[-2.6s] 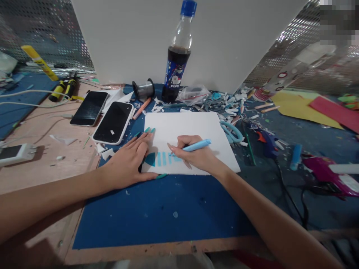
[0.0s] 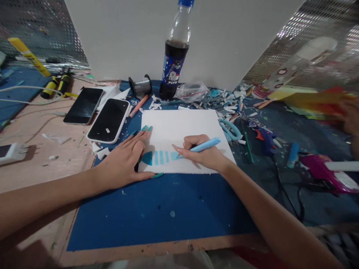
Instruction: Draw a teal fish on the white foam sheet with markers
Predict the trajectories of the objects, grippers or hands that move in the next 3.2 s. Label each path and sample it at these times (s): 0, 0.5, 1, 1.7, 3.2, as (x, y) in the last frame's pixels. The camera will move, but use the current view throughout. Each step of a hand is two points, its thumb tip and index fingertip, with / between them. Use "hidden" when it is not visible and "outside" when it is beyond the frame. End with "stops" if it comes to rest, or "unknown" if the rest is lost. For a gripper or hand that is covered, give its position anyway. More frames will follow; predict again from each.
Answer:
light blue marker: (203, 146) (203, 146) (200, 146) (214, 136) (191, 192)
dark translucent marker cap: (137, 164) (137, 164) (137, 165) (136, 147) (169, 195)
left hand: (155, 174)/(142, 159) (155, 174)/(141, 159) (155, 174)/(141, 159) (144, 150)/(142, 143) (162, 205)/(164, 194)
right hand: (176, 150)/(195, 155) (176, 151)/(195, 155) (174, 149)/(190, 155) (199, 125)/(200, 135) (175, 183)/(165, 191)

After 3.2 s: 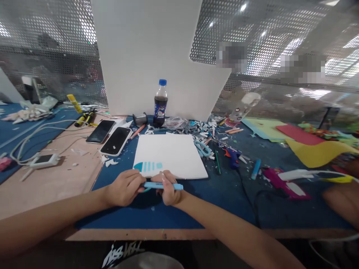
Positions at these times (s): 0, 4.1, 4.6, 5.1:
white foam sheet: (169, 155) (169, 155) (146, 171) (144, 169)
light blue marker: (165, 186) (191, 138) stops
white marker with dark blue end: hidden (175, 145) (157, 167) (170, 153)
blue marker cap: hidden (171, 139) (147, 163) (169, 147)
right hand: (154, 178)/(149, 190) (175, 150)/(174, 148) (160, 169)/(158, 170) (163, 162)/(166, 162)

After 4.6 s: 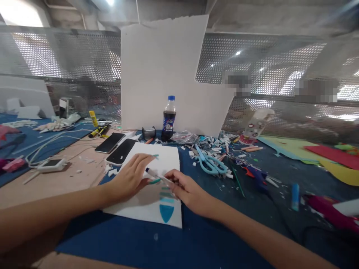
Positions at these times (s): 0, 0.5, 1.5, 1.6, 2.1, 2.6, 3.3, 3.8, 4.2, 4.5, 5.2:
white foam sheet: (149, 185) (146, 178) (146, 178) (146, 178) (149, 183) (160, 188) stops
white marker with dark blue end: (162, 178) (178, 160) (241, 160) (244, 154) (195, 160) (193, 150) (187, 158) (198, 164) (200, 169) (202, 172) (199, 172)
blue marker cap: (150, 173) (176, 153) (139, 183) (141, 164) (155, 174) (168, 159) (167, 154) (157, 154) (164, 164) stops
left hand: (153, 180)/(155, 168) (148, 181)/(150, 160) (139, 176)/(137, 187) (140, 162)/(140, 171) (158, 197)/(161, 162) (182, 176)/(170, 161) (181, 164)/(166, 159) (163, 162)/(157, 159) (164, 171)/(162, 169) stops
right hand: (165, 180)/(162, 183) (169, 169)/(172, 171) (231, 145)/(227, 178) (233, 136)/(232, 158) (183, 148)/(187, 162) (187, 140)/(194, 150) (188, 140)/(185, 159) (191, 155)/(189, 169) (183, 167)/(195, 173) (181, 173)/(197, 178) (179, 173)/(195, 178)

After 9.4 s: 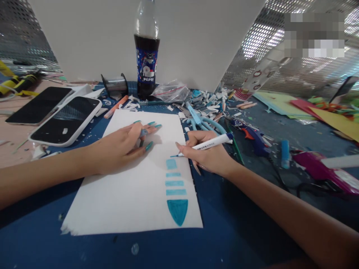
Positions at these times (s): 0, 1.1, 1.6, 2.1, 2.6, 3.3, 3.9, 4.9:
white marker with dark blue end: (206, 145) (209, 143) (209, 138) (191, 132) (189, 137) (187, 137) (185, 134) (183, 131)
right hand: (175, 149)/(198, 150) (175, 147)/(202, 150) (180, 136)/(201, 143) (158, 128)/(187, 141) (162, 141)/(188, 145) (165, 143)/(187, 142) (164, 139)/(185, 142) (154, 136)/(180, 140)

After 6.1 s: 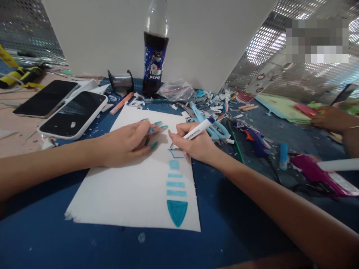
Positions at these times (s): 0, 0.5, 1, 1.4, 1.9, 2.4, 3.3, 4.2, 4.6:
white marker with dark blue end: (194, 132) (197, 133) (199, 134) (205, 140) (203, 138) (206, 137) (211, 136) (210, 140) (209, 142)
right hand: (169, 136)/(191, 141) (176, 139)/(196, 139) (179, 141)/(199, 140) (179, 138)/(201, 147) (173, 137)/(199, 145) (179, 136)/(202, 144) (190, 137)/(208, 142) (181, 137)/(205, 145) (182, 140)/(205, 148)

